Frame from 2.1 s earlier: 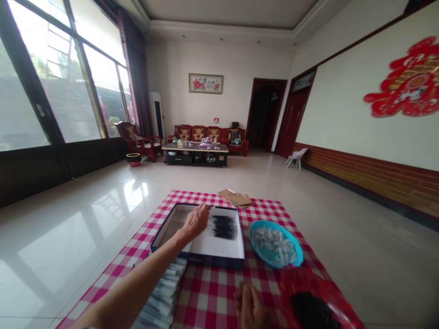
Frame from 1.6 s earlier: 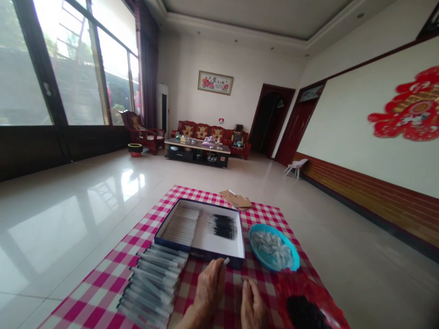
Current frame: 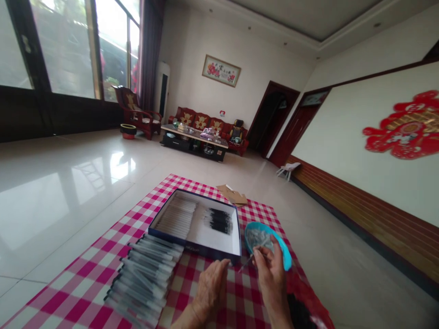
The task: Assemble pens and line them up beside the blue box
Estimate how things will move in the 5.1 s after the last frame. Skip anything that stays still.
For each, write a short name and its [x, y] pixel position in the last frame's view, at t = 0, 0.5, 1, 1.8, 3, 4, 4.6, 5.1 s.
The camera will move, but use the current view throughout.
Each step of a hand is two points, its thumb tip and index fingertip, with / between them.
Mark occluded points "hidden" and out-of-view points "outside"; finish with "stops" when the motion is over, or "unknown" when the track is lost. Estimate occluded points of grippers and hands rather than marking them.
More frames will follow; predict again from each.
translucent pen barrel: [225, 265] [234, 286] [236, 281] [231, 271] [232, 279] [231, 284] [221, 274] [216, 261]
black ink refill: [247, 262] [256, 281] [243, 279] hidden hidden hidden hidden hidden
left hand: [222, 274]/[228, 261] [232, 291]/[242, 282] [231, 288]/[240, 278] [228, 281]/[236, 268] [230, 286]/[238, 275] [229, 285]/[231, 298] [223, 275]/[227, 278] [221, 261]/[220, 248]
right hand: [258, 248]/[269, 235] [268, 278]/[282, 267] [247, 283]/[246, 276] [271, 245]/[274, 244] [247, 279]/[245, 271] [244, 282]/[241, 278] [247, 278]/[245, 274] [245, 281]/[244, 278]

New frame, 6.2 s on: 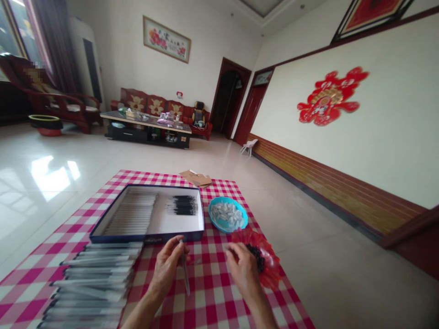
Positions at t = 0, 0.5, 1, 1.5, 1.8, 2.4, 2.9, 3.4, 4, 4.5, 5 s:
translucent pen barrel: [185, 270] [186, 271] [190, 256] [192, 257] [194, 258] [191, 260] [183, 260] stops
small black end plug: hidden hidden [207, 247] [204, 251] [201, 256] [201, 257] hidden hidden hidden hidden hidden
left hand: [185, 244]/[183, 238] [190, 247]/[191, 242] [196, 253]/[200, 250] [199, 253]/[201, 257] [200, 259]/[204, 256] [198, 259]/[201, 264] [199, 259]/[200, 265] [199, 260]/[200, 265] [198, 261]/[201, 264] [198, 263]/[201, 265] [199, 263]/[201, 268]
right hand: [230, 252]/[224, 249] [243, 256]/[239, 256] [210, 250]/[209, 246] [207, 252]/[204, 247] [205, 256]/[200, 252] [203, 258]/[201, 256] [205, 252]/[202, 262] [206, 254]/[204, 266] [205, 255]/[203, 267] [204, 257]/[202, 268] [204, 257]/[203, 272]

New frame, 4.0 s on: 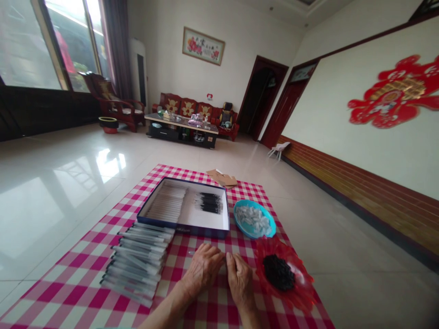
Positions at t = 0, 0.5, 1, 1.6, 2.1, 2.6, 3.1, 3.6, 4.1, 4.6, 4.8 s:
translucent pen barrel: [208, 257] [207, 257] [208, 256] [212, 243] [209, 241] [208, 241] [209, 242] [218, 252] stops
left hand: [223, 260]/[225, 263] [223, 261]/[226, 264] [225, 262]/[226, 267] [211, 241]/[210, 234] [212, 243]/[212, 233] [209, 245]/[211, 237] [209, 247]/[213, 239] [217, 256]/[223, 251] [218, 256]/[223, 254] [217, 256]/[221, 258] [216, 256]/[219, 261]
right hand: [230, 256]/[227, 267] [229, 257]/[226, 268] [229, 257]/[227, 271] [227, 257]/[222, 273] [226, 261]/[218, 259] [221, 274]/[218, 265] [223, 282]/[217, 281] [235, 250]/[232, 245] [239, 245]/[238, 242] [232, 248]/[232, 240] [231, 248]/[229, 242]

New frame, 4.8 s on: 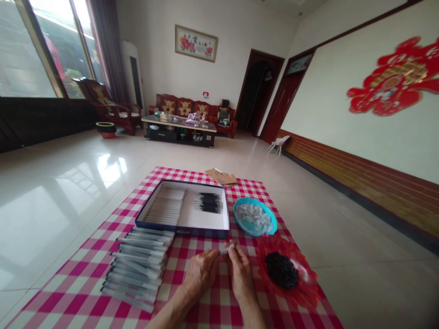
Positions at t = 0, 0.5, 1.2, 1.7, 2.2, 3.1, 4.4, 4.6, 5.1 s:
translucent pen barrel: [218, 254] [219, 257] [192, 244] [155, 234] [150, 233] hidden hidden hidden hidden
clear pen cap: [230, 248] [229, 250] [207, 239] [169, 234] [168, 234] hidden hidden hidden hidden
translucent pen barrel: hidden hidden hidden hidden hidden hidden hidden [173, 196] [200, 204]
left hand: [217, 257]/[220, 262] [215, 261]/[219, 264] [189, 248]/[197, 243] [152, 233]/[160, 230] [109, 235]/[115, 229] [133, 227]/[132, 218] [181, 200]/[180, 195] [180, 200]/[179, 195] [198, 208]/[202, 205]
right hand: [231, 248]/[230, 242] [231, 250]/[230, 247] [237, 249]/[232, 247] [234, 251]/[230, 248] [234, 253]/[229, 249] [164, 270]/[151, 269] [199, 268]/[193, 264] [199, 268]/[193, 265] [213, 259]/[210, 250]

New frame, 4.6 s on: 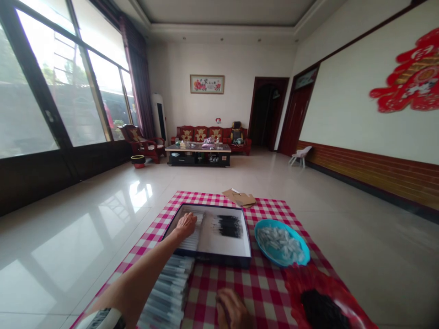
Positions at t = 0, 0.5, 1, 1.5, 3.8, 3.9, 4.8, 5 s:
translucent pen barrel: [191, 219] [217, 228] [220, 259] [220, 256] [240, 274] [241, 274] [240, 281] [240, 283]
left hand: [198, 224]/[197, 219] [215, 231]/[219, 228] [221, 263]/[225, 253] [221, 263]/[225, 250] [238, 281]/[245, 273] [238, 282]/[245, 274] stops
right hand: [219, 302]/[214, 298] [235, 292]/[231, 281] [237, 245]/[229, 240] [230, 238]/[225, 237] [279, 239]/[275, 240] unknown

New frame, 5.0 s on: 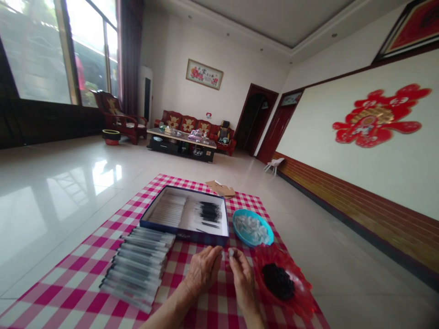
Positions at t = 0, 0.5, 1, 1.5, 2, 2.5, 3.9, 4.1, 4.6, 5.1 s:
clear pen cap: [232, 253] [233, 254] [230, 255] [228, 256] [230, 256] [231, 257] [222, 255] [223, 256] hidden hidden
left hand: [219, 256]/[224, 251] [219, 257]/[225, 252] [222, 261]/[225, 263] [220, 261]/[221, 270] [222, 261]/[223, 269] [222, 262]/[221, 273] [216, 252]/[213, 261] [218, 253]/[213, 260] [220, 255]/[213, 265] [221, 257]/[215, 265]
right hand: [232, 255]/[230, 249] [236, 254]/[235, 249] [233, 256]/[231, 250] [232, 257]/[231, 252] [234, 257]/[233, 253] [234, 258]/[234, 253] [227, 258]/[226, 252] [223, 261]/[223, 250] [287, 280]/[275, 268] [272, 273]/[264, 267]

